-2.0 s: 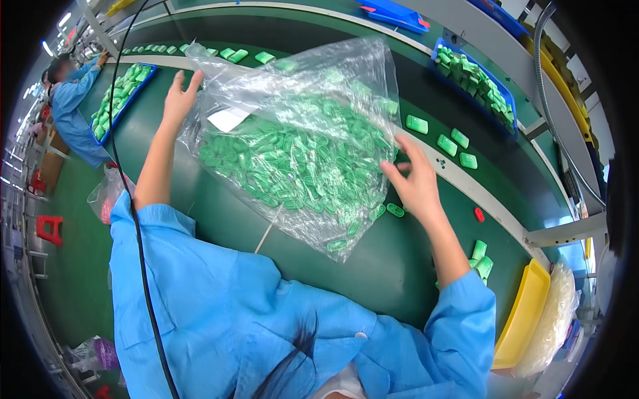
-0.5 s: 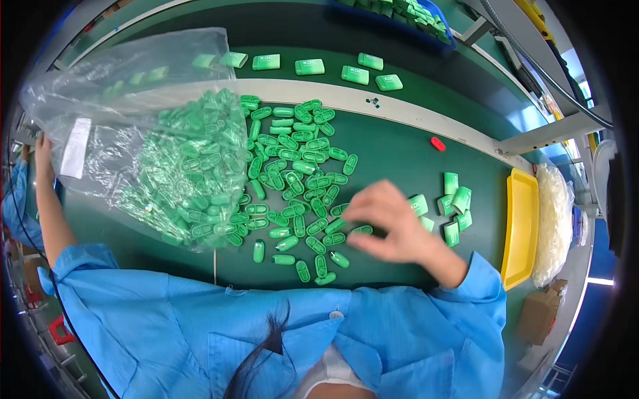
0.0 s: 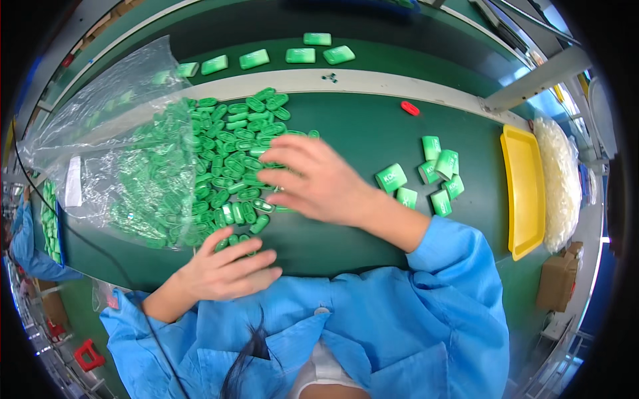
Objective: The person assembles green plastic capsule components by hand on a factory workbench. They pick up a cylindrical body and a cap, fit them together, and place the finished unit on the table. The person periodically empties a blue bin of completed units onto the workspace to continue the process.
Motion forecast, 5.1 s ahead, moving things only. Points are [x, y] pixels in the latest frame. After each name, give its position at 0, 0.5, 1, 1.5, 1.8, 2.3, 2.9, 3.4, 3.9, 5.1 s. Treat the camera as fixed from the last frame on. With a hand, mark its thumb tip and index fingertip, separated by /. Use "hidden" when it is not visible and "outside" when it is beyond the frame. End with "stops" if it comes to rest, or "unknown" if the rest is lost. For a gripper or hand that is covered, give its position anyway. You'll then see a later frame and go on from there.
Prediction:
heap of green oval caps: [240, 160] [255, 144] [251, 149] stops
green KDC body shell: hidden [409, 137] [357, 123] [358, 120] [344, 100] [340, 92] [342, 83] [335, 84] [335, 55] [298, 41]
green KDC body shell: hidden hidden [371, 134] [371, 134] [371, 134] [371, 134] [371, 134] [371, 134] [371, 134] [344, 92]
green KDC body shell: hidden [418, 196] [396, 192] stops
green oval cap: hidden hidden [293, 96] [323, 89] [319, 85] [315, 88] [326, 87] [320, 88] [325, 58] hidden
left hand: [258, 277]/[274, 268] [295, 199]/[304, 160] [292, 100]/[289, 86] [320, 90]/[326, 87] [324, 90]/[325, 78] [312, 92]/[317, 84] [323, 100]/[319, 84] [321, 102]/[314, 74] [310, 94]/[303, 63] [327, 100]/[327, 87]
right hand: [279, 200]/[269, 177] [409, 173]/[421, 139] [376, 101]/[375, 96] [358, 132]/[362, 111] [340, 113]/[339, 90] [343, 99]/[338, 86] [345, 97]/[343, 80] [339, 97]/[340, 82] [341, 61]/[345, 54] [347, 99]/[342, 86]

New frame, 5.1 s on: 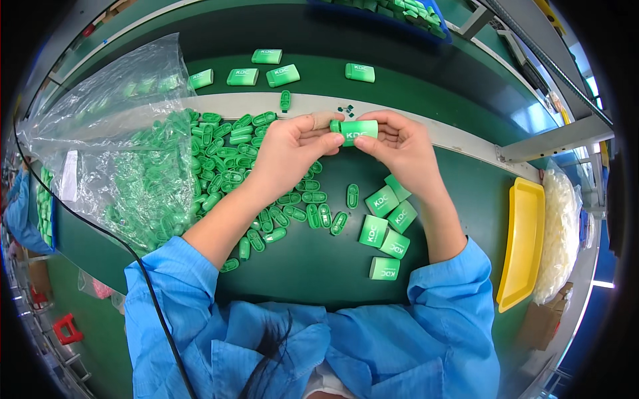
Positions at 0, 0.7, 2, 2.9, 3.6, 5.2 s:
green KDC body shell: [359, 132] [363, 135] [329, 78] stops
green KDC body shell: [398, 187] [398, 187] [398, 187] [400, 148] [389, 133] [375, 144]
green oval cap: hidden hidden hidden [360, 174] [350, 136] [366, 136]
left hand: [339, 137]/[342, 120] [341, 144]/[342, 119] [310, 116]/[312, 100] [351, 169]/[364, 161] [350, 143]/[353, 127] [363, 161]/[357, 125]
right hand: [361, 139]/[359, 121] [358, 146]/[362, 128] [395, 175]/[400, 154] [398, 154]/[401, 131] [392, 137]/[390, 122] [384, 147]/[384, 134]

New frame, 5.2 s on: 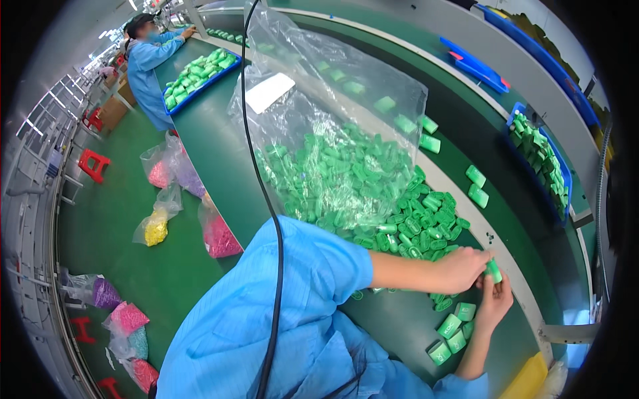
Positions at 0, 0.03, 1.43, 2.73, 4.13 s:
green KDC body shell: [493, 270] [493, 267] [510, 207] stops
green KDC body shell: [464, 311] [464, 311] [475, 286] [498, 265] [501, 268]
left hand: [480, 276]/[491, 251] [477, 275]/[488, 249] [462, 278]/[470, 273] [483, 257]/[490, 247] [484, 264]/[493, 249]
right hand: [492, 275]/[496, 267] [493, 272]/[497, 265] [472, 299]/[486, 283] [493, 267]/[494, 259] [493, 271]/[496, 260]

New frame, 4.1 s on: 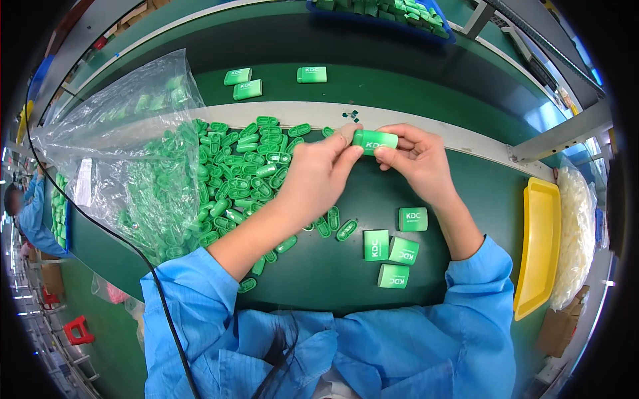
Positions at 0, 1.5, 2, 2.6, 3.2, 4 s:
green KDC body shell: [378, 143] [290, 82] stops
green KDC body shell: [413, 219] [396, 192] [383, 141] [376, 142] [374, 148] [351, 79]
left hand: [357, 153]/[357, 127] [349, 146]/[352, 137] [347, 140]/[349, 129] [356, 147]/[354, 129] [351, 158]/[354, 124] [339, 163]/[341, 147]
right hand: [378, 151]/[374, 135] [396, 194]/[399, 178] [383, 147]/[376, 131] [376, 150]/[371, 135] [375, 155]/[376, 136] [394, 188]/[396, 170]

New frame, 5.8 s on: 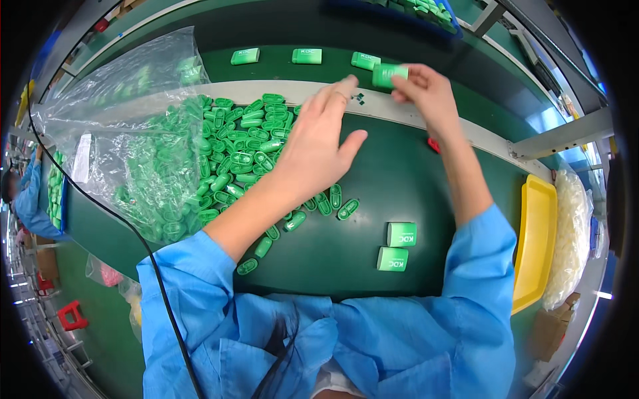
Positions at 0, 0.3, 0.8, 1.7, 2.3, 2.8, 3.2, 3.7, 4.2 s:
green KDC body shell: [389, 76] [303, 47] stops
green KDC body shell: [401, 234] [401, 234] [390, 221] [377, 123] [375, 125] [369, 129] [357, 82] [313, 58] [313, 58]
green KDC body shell: [392, 258] [392, 258] [392, 258] [392, 258] [392, 258] [392, 258] [392, 258] [392, 258] [374, 129]
green oval cap: [347, 208] [356, 211] [373, 137] [352, 116] [355, 121] [353, 125] [345, 79] hidden hidden
green oval cap: hidden hidden hidden [339, 187] [339, 187] [339, 187] [339, 187] [354, 178] [350, 121]
left hand: [362, 136]/[361, 102] [352, 212]/[355, 197] [373, 136]/[378, 135] [350, 130]/[351, 106] [354, 129]/[356, 119] [351, 139]/[353, 109] [337, 118]/[336, 82] [348, 186]/[352, 169] [352, 128]/[352, 112]
right hand: [394, 83]/[395, 76] [419, 85]/[423, 70] [391, 235]/[381, 200] [379, 130]/[375, 112] [380, 135]/[375, 117] [375, 141]/[378, 121] [363, 89]/[368, 73] [385, 221]/[382, 202] [373, 142]/[372, 128]

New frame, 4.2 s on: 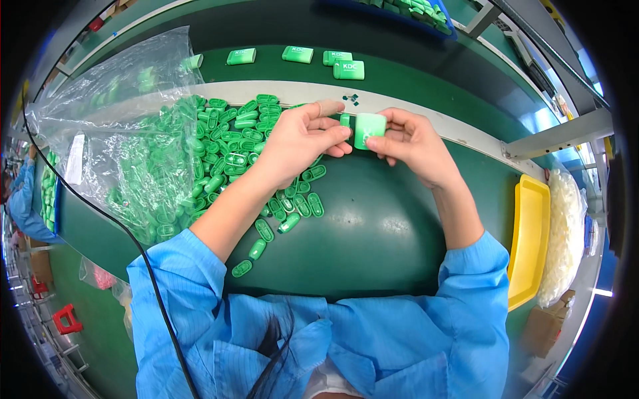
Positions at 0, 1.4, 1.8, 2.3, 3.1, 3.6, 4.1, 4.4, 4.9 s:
blue tray of green bodies: [401, 13] [401, 13] [401, 13] [401, 13] [399, 1] [423, 26] [405, 31] [418, 32] [500, 184]
green KDC body shell: [369, 131] [367, 129] [362, 134] [351, 59] [351, 59] [351, 59] [351, 59] [351, 59] hidden
left hand: [347, 129]/[347, 113] [347, 138]/[350, 115] [342, 146]/[343, 108] [351, 141]/[341, 86] [334, 145]/[346, 115] [342, 43]/[331, 35] outside/[330, 12] outside/[336, 14] [325, 79]/[351, 98]
right hand: [368, 143]/[367, 129] [367, 140]/[364, 122] [363, 144]/[367, 123] [378, 55]/[382, 54] [438, 33]/[434, 32] [464, 82]/[459, 85] [475, 66]/[471, 75] [494, 83]/[490, 85] [519, 200]/[512, 197]

